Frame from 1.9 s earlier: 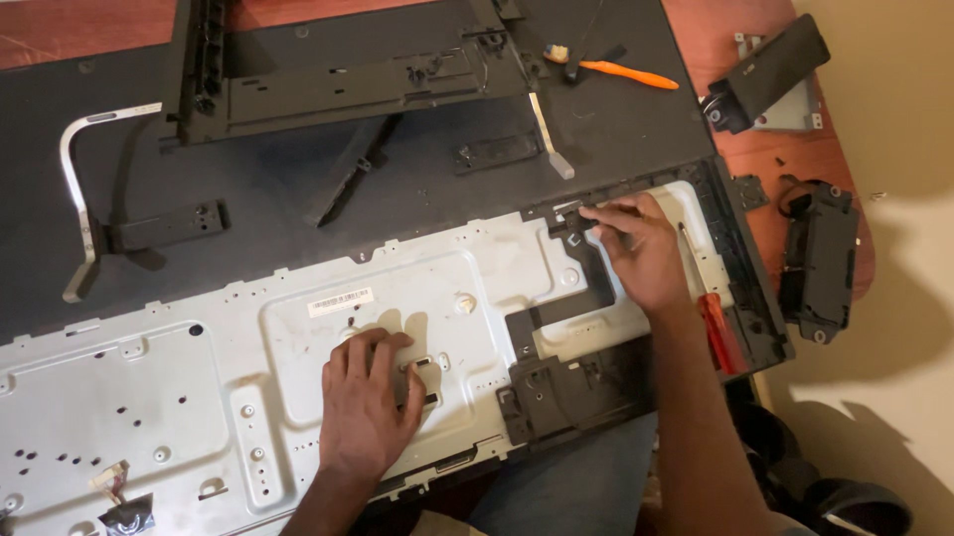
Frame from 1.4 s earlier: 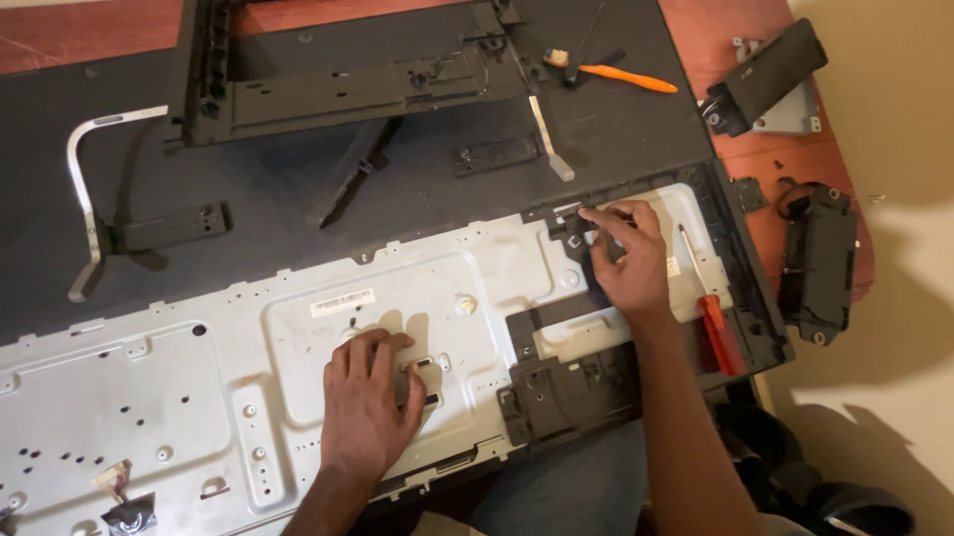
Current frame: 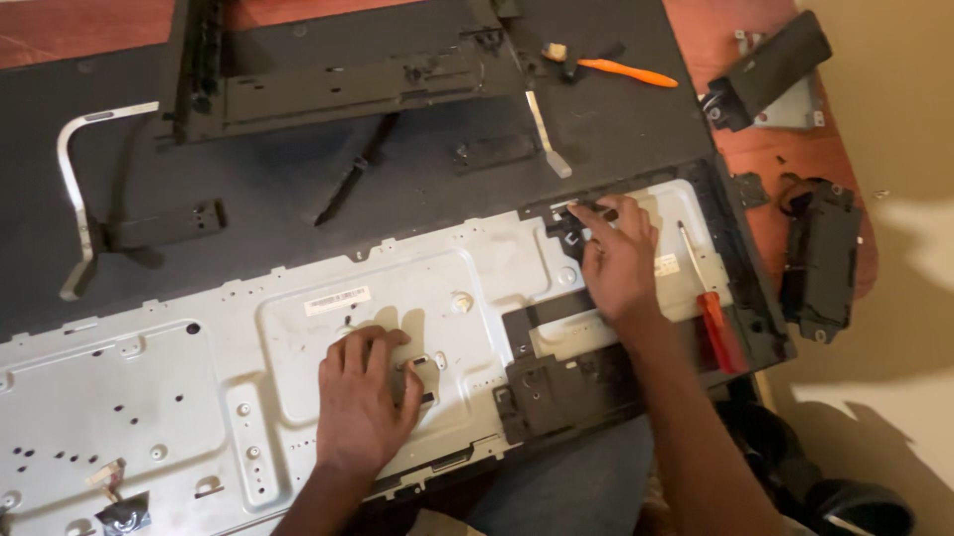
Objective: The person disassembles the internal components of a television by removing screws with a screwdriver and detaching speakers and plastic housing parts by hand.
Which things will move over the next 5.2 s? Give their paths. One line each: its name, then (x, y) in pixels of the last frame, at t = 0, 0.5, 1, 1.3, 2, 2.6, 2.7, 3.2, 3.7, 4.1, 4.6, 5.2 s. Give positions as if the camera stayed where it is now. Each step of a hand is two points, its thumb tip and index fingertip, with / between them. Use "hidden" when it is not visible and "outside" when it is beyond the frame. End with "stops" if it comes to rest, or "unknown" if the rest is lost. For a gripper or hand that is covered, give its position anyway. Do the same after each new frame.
small black plastic bracket: (569, 225) (572, 223) (566, 220) (566, 213) (575, 223) (600, 216) (597, 225) (594, 234) (616, 247) (620, 258) (661, 295) (654, 359)
right hand: (597, 247)/(574, 208) (604, 233)/(605, 212) (563, 231)/(575, 205) (569, 223)/(573, 196) (566, 226)/(578, 199) (617, 229)/(610, 215) (618, 233)/(617, 229) (609, 247)/(617, 237) (627, 261)/(624, 250) (632, 278)/(628, 282) (669, 315)/(671, 306) (657, 359)/(668, 352)

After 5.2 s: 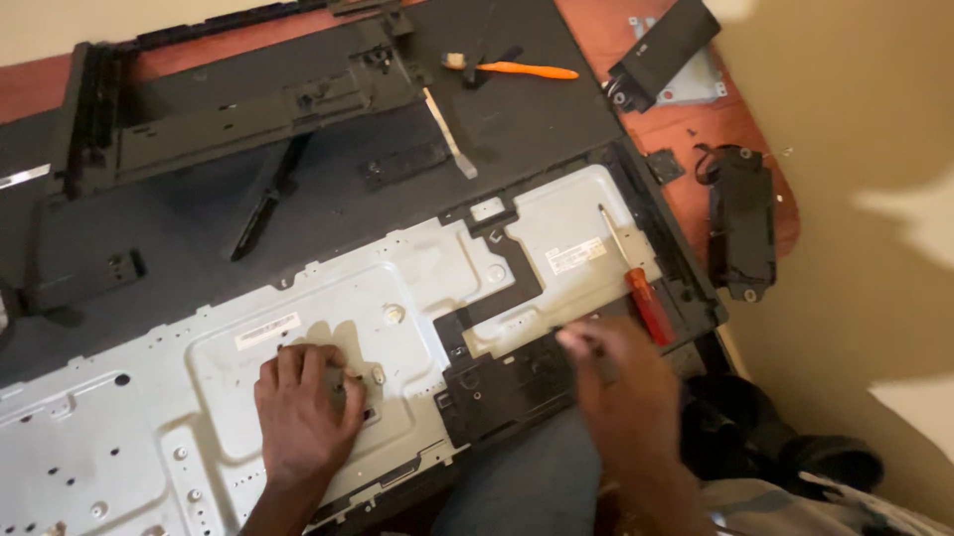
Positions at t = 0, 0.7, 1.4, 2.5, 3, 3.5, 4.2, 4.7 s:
small black plastic bracket: (566, 337) (577, 320) (535, 305) (510, 318) (530, 302) (520, 314) (514, 317) (518, 321)
left hand: (351, 379)/(334, 363) (343, 377)/(327, 361) (344, 378)/(329, 364) (347, 376)/(330, 365) (348, 376)/(331, 364) (349, 377)/(333, 364) (349, 376)/(331, 365) (436, 388)/(443, 368)
right hand: (569, 336)/(578, 327) (591, 329)/(592, 297) (540, 299)/(533, 286) (524, 319)/(521, 311) (540, 298)/(541, 290) (527, 310)/(532, 299) stops

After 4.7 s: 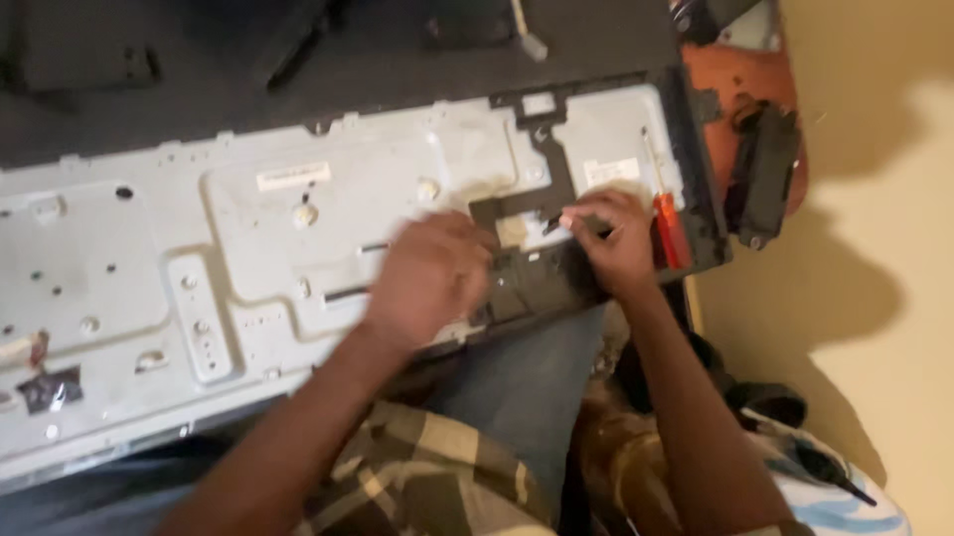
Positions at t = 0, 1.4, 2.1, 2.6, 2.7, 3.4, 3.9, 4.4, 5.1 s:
small black plastic bracket: (553, 225) (559, 213) (561, 215) (881, 234) (892, 237) (901, 240) (813, 233) (713, 213) (729, 228)
red-handled screwdriver: (665, 210) (665, 210) (665, 210) (665, 210) (665, 210) (653, 205) (646, 220) (650, 206) (644, 216)
left hand: (476, 265)/(483, 248) (552, 300)/(537, 224) (547, 290)/(539, 231) (493, 253)/(500, 219) (520, 273)/(528, 237) (646, 278)/(664, 250) (633, 292)/(628, 263) (626, 286)/(635, 256) (625, 285)/(647, 245)
right hand: (562, 222)/(568, 212) (592, 250)/(572, 215) (563, 223)/(567, 209) (840, 249)/(888, 223) (849, 251)/(900, 227) (836, 251)/(892, 233) (766, 243)/(804, 229) (677, 229)/(703, 188) (743, 242)/(734, 173)

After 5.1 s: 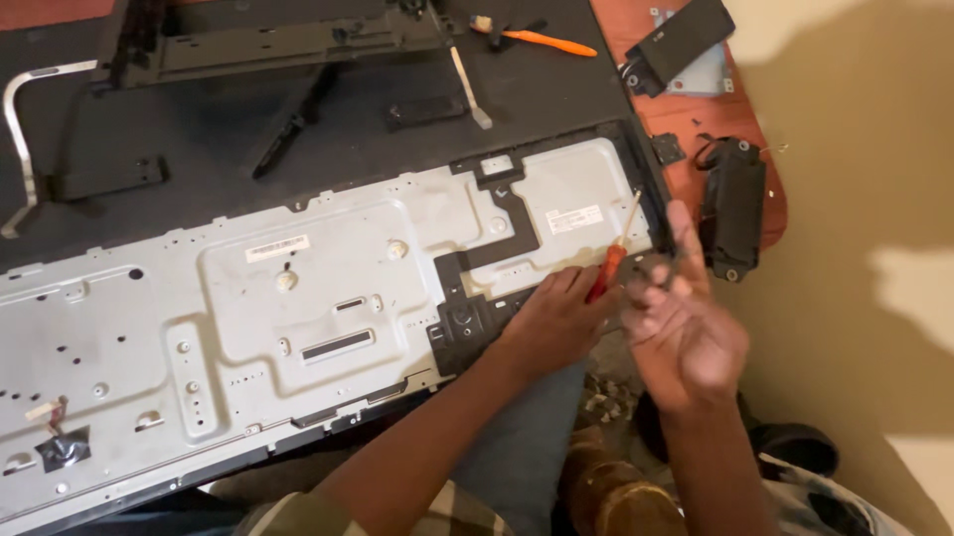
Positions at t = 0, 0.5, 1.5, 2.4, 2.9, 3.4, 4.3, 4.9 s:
small black plastic bracket: (644, 274) (595, 259) (608, 252) (544, 241) (521, 248) stops
red-handled screwdriver: (613, 259) (625, 239) (531, 260) (176, 396) (380, 365) (508, 252) (454, 262) (424, 310)
large black plastic housing frame: (276, 42) (276, 42) (276, 42) (276, 42) (276, 42) (276, 42) outside outside
left hand: (600, 328)/(615, 287) (605, 326)/(607, 304) (514, 291)/(526, 236) (209, 405)/(223, 389) (392, 418)/(377, 363) (288, 120)/(300, 144) outside outside
right hand: (679, 283)/(672, 216) (614, 275)/(615, 256) (622, 272)/(632, 253) (561, 249)/(571, 237) (419, 338)/(418, 324) (526, 264)/(538, 239) (471, 275)/(481, 263) outside

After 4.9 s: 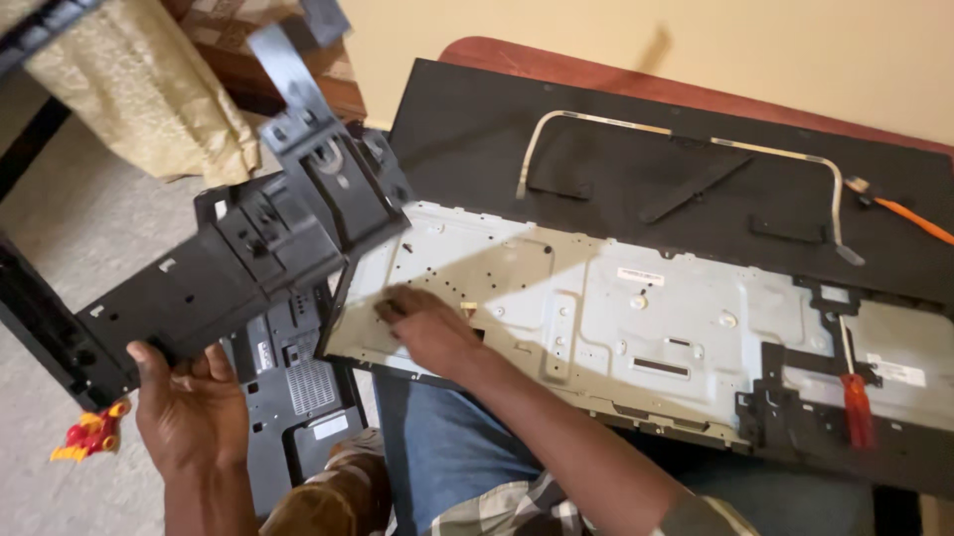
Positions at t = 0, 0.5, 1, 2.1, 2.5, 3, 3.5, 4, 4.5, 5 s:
large black plastic housing frame: (224, 275) (198, 258) (195, 277) (114, 322) (310, 175) (343, 191) (529, 213) (643, 244) (623, 252) (623, 252)
small black plastic corner clip: (389, 310) (591, 207) hidden hidden hidden (678, 221) (692, 262) (707, 310) (416, 341) (352, 356)
left hand: (130, 350)/(158, 333) (130, 353)/(162, 341) (136, 362)/(163, 342) (67, 413)/(100, 385) (254, 216)/(277, 207) (279, 232)/(304, 224) (376, 219)/(399, 243) (562, 249)/(573, 257) (295, 355)/(303, 350) (329, 367)/(342, 365)
right hand: (400, 331)/(384, 306) (582, 217)/(588, 205) (519, 275)/(549, 227) (543, 298)/(538, 288) (671, 277)/(673, 259) (678, 232)/(683, 214) (641, 243)/(648, 229) (701, 323)/(716, 312) (429, 346)/(430, 316) (365, 350)/(365, 344)

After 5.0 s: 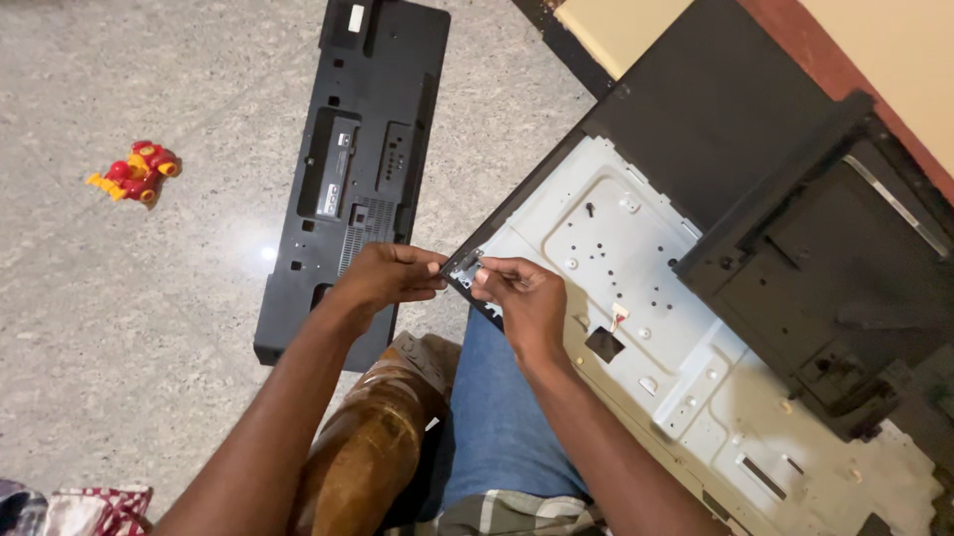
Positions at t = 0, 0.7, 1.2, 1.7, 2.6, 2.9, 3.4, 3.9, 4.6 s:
small black plastic corner clip: (468, 271) (464, 277) (461, 281) (463, 283) (461, 272) (464, 273) (453, 263) (455, 256) (456, 239)
left hand: (435, 265)/(444, 267) (453, 270)/(451, 273) (447, 266)/(449, 274) (451, 270)/(449, 272) (455, 260)/(447, 269) (454, 259)/(449, 270) (458, 264)/(451, 268) (464, 262)/(447, 264) (445, 235)/(436, 249)
right hand: (482, 272)/(482, 262) (480, 273)/(479, 270) (470, 277)/(467, 264) (467, 287)/(470, 261) (467, 284)/(467, 254) (476, 284)/(475, 257) (496, 298)/(494, 281) (645, 406)/(641, 390) (832, 533)/(845, 521)

